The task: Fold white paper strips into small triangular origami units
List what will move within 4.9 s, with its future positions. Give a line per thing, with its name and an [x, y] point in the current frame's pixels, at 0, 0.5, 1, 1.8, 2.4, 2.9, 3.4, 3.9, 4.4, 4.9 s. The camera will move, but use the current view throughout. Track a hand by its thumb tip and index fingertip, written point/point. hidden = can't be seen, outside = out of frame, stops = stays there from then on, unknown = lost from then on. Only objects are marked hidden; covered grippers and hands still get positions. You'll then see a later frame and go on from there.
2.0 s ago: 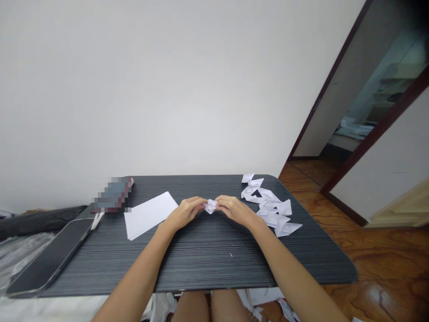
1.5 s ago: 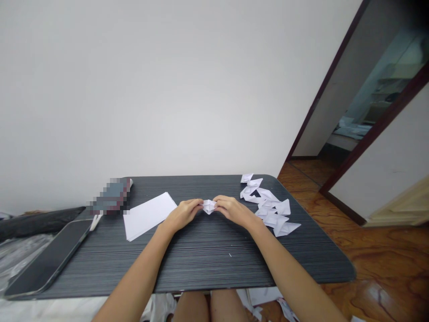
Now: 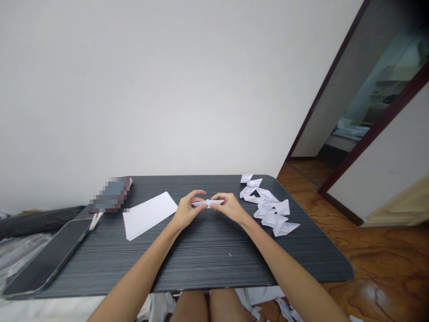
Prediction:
small folded white paper boat: [208, 203] [209, 206] [211, 209] [230, 215] [246, 206] stops
left hand: [208, 204]/[207, 195] [208, 205]/[208, 199] [210, 208]/[208, 217] [227, 216]/[230, 211] [165, 220]/[166, 203] [174, 214]/[164, 209] [172, 210]/[164, 207] [167, 206]/[159, 200] [169, 207]/[163, 195] [161, 201]/[163, 199]
right hand: [211, 205]/[211, 204] [213, 204]/[212, 206] [213, 206]/[211, 211] [240, 213]/[229, 211] [257, 202]/[246, 198] [232, 201]/[223, 200] [209, 206]/[202, 206] [191, 209]/[185, 207] [189, 208]/[184, 207] [182, 204]/[177, 204]

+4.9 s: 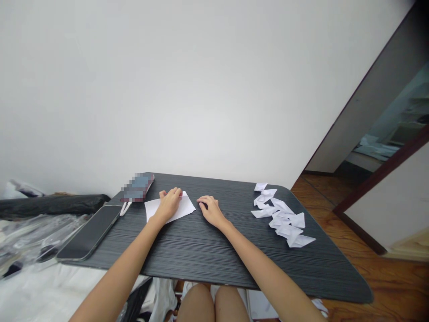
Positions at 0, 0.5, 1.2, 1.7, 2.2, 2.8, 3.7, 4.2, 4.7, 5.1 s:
white paper strip: [170, 207] [213, 189] [231, 203] [232, 200] [235, 204] [234, 205] [224, 196] [226, 199] [232, 196] [233, 199]
left hand: [182, 197]/[183, 196] [209, 167]/[208, 172] [219, 193]/[223, 193] [230, 199]/[233, 197] [227, 193]/[227, 190] [225, 192]/[226, 193] [212, 184]/[211, 185] [214, 185]/[214, 186] [221, 192]/[223, 190] [221, 193]/[222, 194]
right hand: [200, 202]/[195, 202] [223, 187]/[219, 182] [238, 194]/[233, 195] [240, 194]/[235, 193] [236, 195]/[235, 199] [238, 192]/[236, 192] [229, 205]/[230, 208] [233, 198]/[230, 201] [238, 194]/[233, 191] [239, 196]/[235, 196]

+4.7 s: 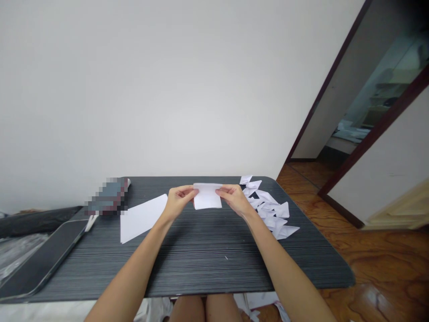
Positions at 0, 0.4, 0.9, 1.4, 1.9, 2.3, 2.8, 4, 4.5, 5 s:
white paper strip: [208, 196] [208, 200] [207, 193] [204, 201] [200, 207] [207, 201] [202, 210] [206, 202] stops
left hand: [198, 192]/[201, 190] [197, 194]/[200, 195] [200, 191]/[201, 190] [203, 194]/[205, 194] [201, 193]/[202, 198] [206, 198]/[205, 205] [200, 194]/[198, 203] [200, 194]/[199, 190] [198, 193]/[198, 189] [200, 193]/[200, 196]
right hand: [216, 192]/[212, 189] [219, 194]/[214, 195] [214, 192]/[209, 188] [210, 198]/[204, 197] [209, 199]/[204, 203] [213, 192]/[211, 197] [209, 199]/[209, 205] [212, 195]/[206, 188] [207, 197]/[208, 193] [207, 198]/[201, 192]

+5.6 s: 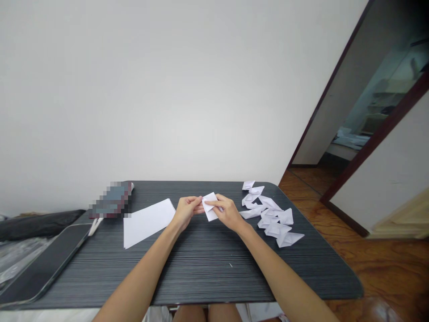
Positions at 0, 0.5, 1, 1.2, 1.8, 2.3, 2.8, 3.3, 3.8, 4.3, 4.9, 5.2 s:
white paper strip: [210, 207] [211, 207] [212, 210] [213, 213] [212, 216] [210, 220] [209, 224] [207, 217] [208, 213] [205, 206] [210, 204] [212, 211]
left hand: [205, 197]/[205, 201] [205, 199]/[206, 202] [205, 199]/[207, 202] [207, 202]/[210, 204] [206, 202]/[209, 207] [209, 206]/[212, 206] [210, 210]/[212, 212] [207, 205]/[208, 206] [203, 201]/[204, 201] [201, 198]/[201, 198] [202, 196]/[204, 190] [205, 199]/[211, 195]
right hand: [214, 206]/[203, 203] [213, 208]/[202, 205] [213, 201]/[208, 201] [210, 205]/[208, 206] [210, 208]/[209, 209] [210, 208]/[209, 211] [209, 212]/[211, 214] [209, 213]/[211, 216] [209, 214]/[211, 217] [207, 208]/[207, 205] [214, 201]/[212, 201] [214, 203]/[209, 203]

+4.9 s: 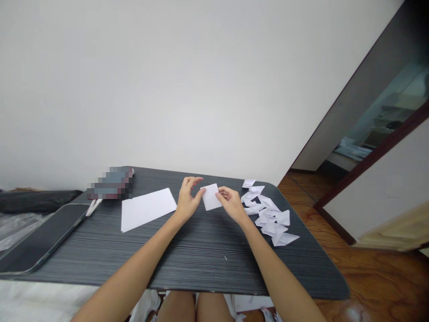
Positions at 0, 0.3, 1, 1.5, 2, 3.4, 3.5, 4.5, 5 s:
white paper strip: [211, 197] [213, 204] [217, 194] [218, 191] [220, 191] [220, 195] [219, 195] [214, 194] [204, 194]
left hand: [204, 188]/[206, 182] [207, 191]/[213, 188] [207, 192]/[209, 195] [211, 194]/[211, 190] [212, 193]/[214, 193] [216, 200]/[215, 207] [216, 200]/[215, 206] [209, 194]/[210, 202] [201, 186]/[203, 187]
right hand: [215, 194]/[214, 194] [215, 196]/[210, 195] [215, 200]/[213, 191] [219, 191]/[222, 197] [221, 192]/[223, 196] [217, 195]/[219, 199] [217, 195]/[219, 198] [216, 194]/[212, 198] [207, 203]/[202, 193]

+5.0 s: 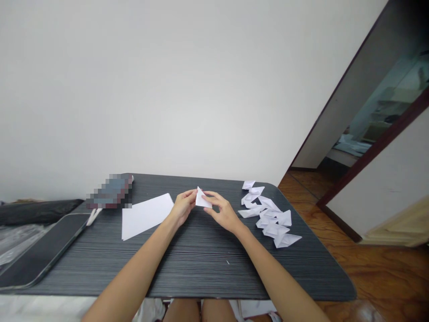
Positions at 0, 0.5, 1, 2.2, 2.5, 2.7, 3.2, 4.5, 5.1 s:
white paper strip: [202, 199] [207, 202] [207, 202] [215, 216] [213, 213] [211, 213] stops
left hand: [199, 191]/[202, 191] [209, 197]/[210, 196] [209, 198]/[208, 195] [212, 224]/[213, 218] [212, 218]/[212, 217] [213, 220]/[215, 216] [206, 210]/[207, 213] [205, 214]/[211, 215] [206, 210]/[207, 206]
right hand: [207, 208]/[201, 197] [208, 202]/[210, 197] [210, 202]/[209, 195] [215, 225]/[209, 214] [214, 217]/[209, 215] [215, 215]/[210, 217] [216, 209]/[214, 211] [214, 209]/[214, 211] [213, 209]/[210, 205]

